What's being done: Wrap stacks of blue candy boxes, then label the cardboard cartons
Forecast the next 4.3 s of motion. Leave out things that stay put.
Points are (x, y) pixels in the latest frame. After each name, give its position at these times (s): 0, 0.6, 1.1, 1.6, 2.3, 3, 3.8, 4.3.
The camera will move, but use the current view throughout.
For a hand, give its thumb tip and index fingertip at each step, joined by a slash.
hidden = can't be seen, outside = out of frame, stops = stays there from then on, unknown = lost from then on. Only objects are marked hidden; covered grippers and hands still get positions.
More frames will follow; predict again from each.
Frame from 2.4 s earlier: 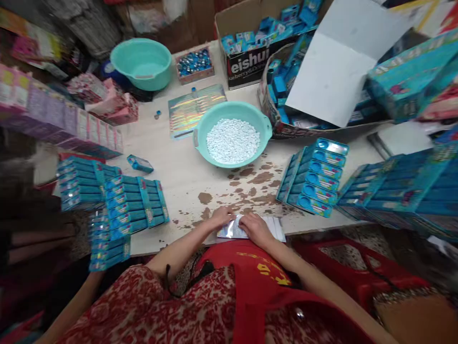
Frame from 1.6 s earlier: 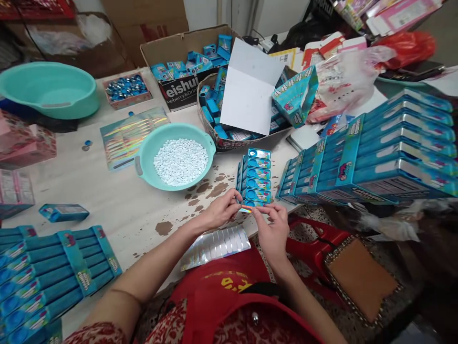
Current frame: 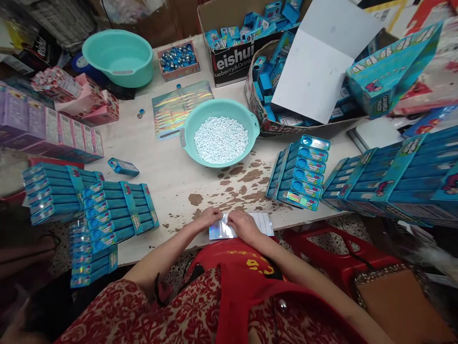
holographic sticker strip: hidden (285, 192) (296, 185) (301, 186) stops
holographic sticker strip: hidden hidden hidden hidden hidden (296, 180) (304, 174) (304, 174)
left hand: (221, 217)/(221, 220) (278, 195)/(278, 196) (282, 178)/(280, 176) (223, 223)/(222, 219) (217, 217)/(216, 220) (291, 175)/(290, 171) (241, 197)/(237, 191) (213, 220)/(211, 221)
right hand: (229, 222)/(229, 223) (297, 196)/(296, 199) (311, 183)/(321, 183) (272, 206)/(273, 199) (226, 222)/(226, 221) (309, 179)/(309, 183) (322, 185)/(329, 179) (220, 227)/(214, 221)

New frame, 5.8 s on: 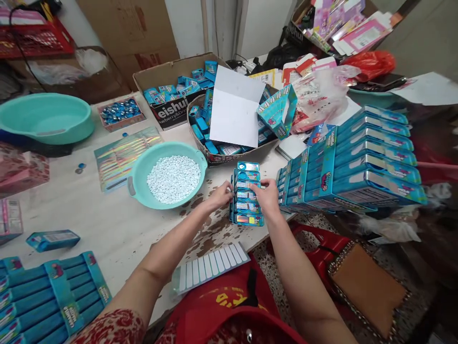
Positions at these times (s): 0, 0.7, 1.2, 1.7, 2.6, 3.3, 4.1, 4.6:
holographic sticker strip: hidden hidden hidden hidden (180, 276) (210, 230) (244, 177) (246, 175)
right hand: (249, 183)/(258, 181) (187, 261)/(187, 254) (188, 274)/(179, 269) (188, 278)/(180, 278) (186, 279)/(181, 276) (219, 228)/(222, 232) (249, 174)/(257, 173) (262, 176)/(265, 175)

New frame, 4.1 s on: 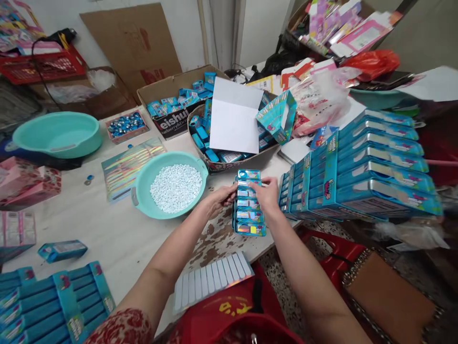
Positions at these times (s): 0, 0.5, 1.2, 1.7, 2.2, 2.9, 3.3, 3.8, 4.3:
holographic sticker sheet: (213, 281) (213, 281) (232, 284) (291, 315) (308, 324) (287, 319) (282, 313) (273, 324) (268, 321)
left hand: (241, 181)/(231, 195) (236, 203)/(234, 192) (221, 279)/(215, 288) (245, 285)/(246, 288) (283, 322)/(272, 299) (253, 315)/(248, 285) (252, 320)/(247, 292) (241, 300)/(242, 300) (251, 305)/(252, 306)
right hand: (251, 181)/(259, 180) (264, 183)/(267, 181) (249, 254)/(244, 270) outside outside outside/(338, 333) outside/(333, 326) (326, 335)/(318, 322) (294, 308)/(291, 296)

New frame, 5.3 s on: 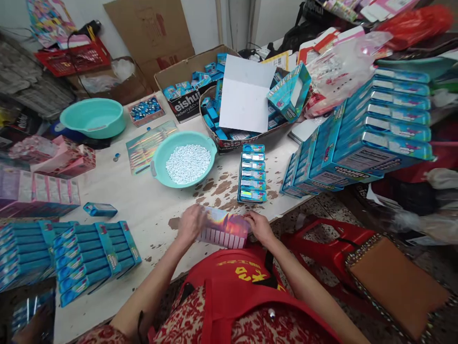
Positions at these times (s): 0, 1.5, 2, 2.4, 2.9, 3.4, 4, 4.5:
holographic sticker sheet: (224, 227) (216, 236) (216, 247) (212, 238) (211, 240) (211, 240) (204, 233) (209, 234)
holographic sticker strip: hidden hidden hidden hidden hidden hidden (234, 212) (243, 180)
left hand: (205, 216)/(205, 209) (206, 214)/(204, 215) (209, 229)/(207, 230) (209, 222)/(209, 222) (225, 212)/(223, 218) (224, 212)/(221, 218) (223, 202)/(225, 195) (227, 171)/(241, 183)
right hand: (245, 219)/(241, 220) (240, 254)/(239, 251) (242, 263)/(243, 263) (246, 248)/(246, 250) (231, 218)/(229, 206) (233, 222)/(227, 213) (239, 212)/(241, 217) (247, 183)/(253, 189)

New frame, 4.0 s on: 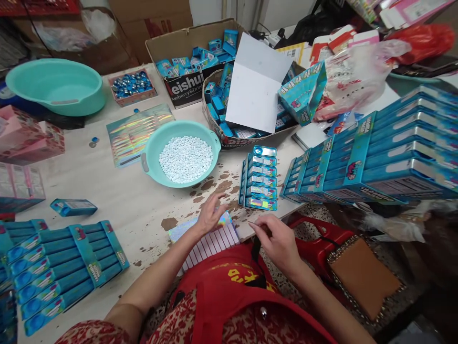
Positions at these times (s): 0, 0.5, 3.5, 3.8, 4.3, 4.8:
display carton of blue candy boxes: (261, 178) (261, 178) outside (384, 151) stops
holographic sticker strip: (245, 223) (258, 188) hidden hidden hidden hidden
left hand: (228, 207)/(229, 198) (243, 178)/(252, 190) unknown
right hand: (253, 224)/(254, 228) (263, 192)/(268, 198) outside (326, 218)/(319, 218) (227, 220)/(223, 212) (223, 221)/(219, 212)

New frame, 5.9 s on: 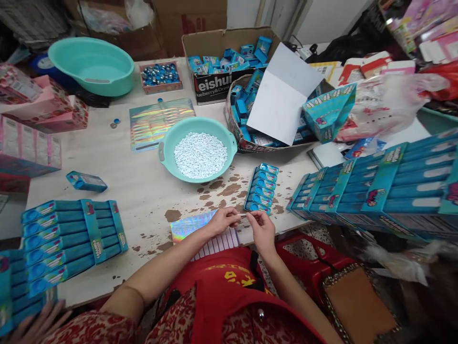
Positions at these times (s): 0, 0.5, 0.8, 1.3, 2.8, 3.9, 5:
holographic sticker strip: (243, 215) (257, 205) stops
holographic sticker strip: hidden hidden hidden hidden (229, 217) (257, 199) (260, 198)
left hand: (242, 217)/(240, 218) (249, 201)/(252, 200) (246, 202)/(246, 197) (216, 212)/(214, 212) (220, 205)/(221, 203) (248, 195)/(247, 192) (209, 212)/(210, 217)
right hand: (249, 212)/(250, 215) (262, 206)/(262, 208) (264, 206)/(269, 208) (250, 215)/(251, 210) (234, 213)/(236, 217) (264, 196)/(275, 197) (215, 221)/(214, 219)

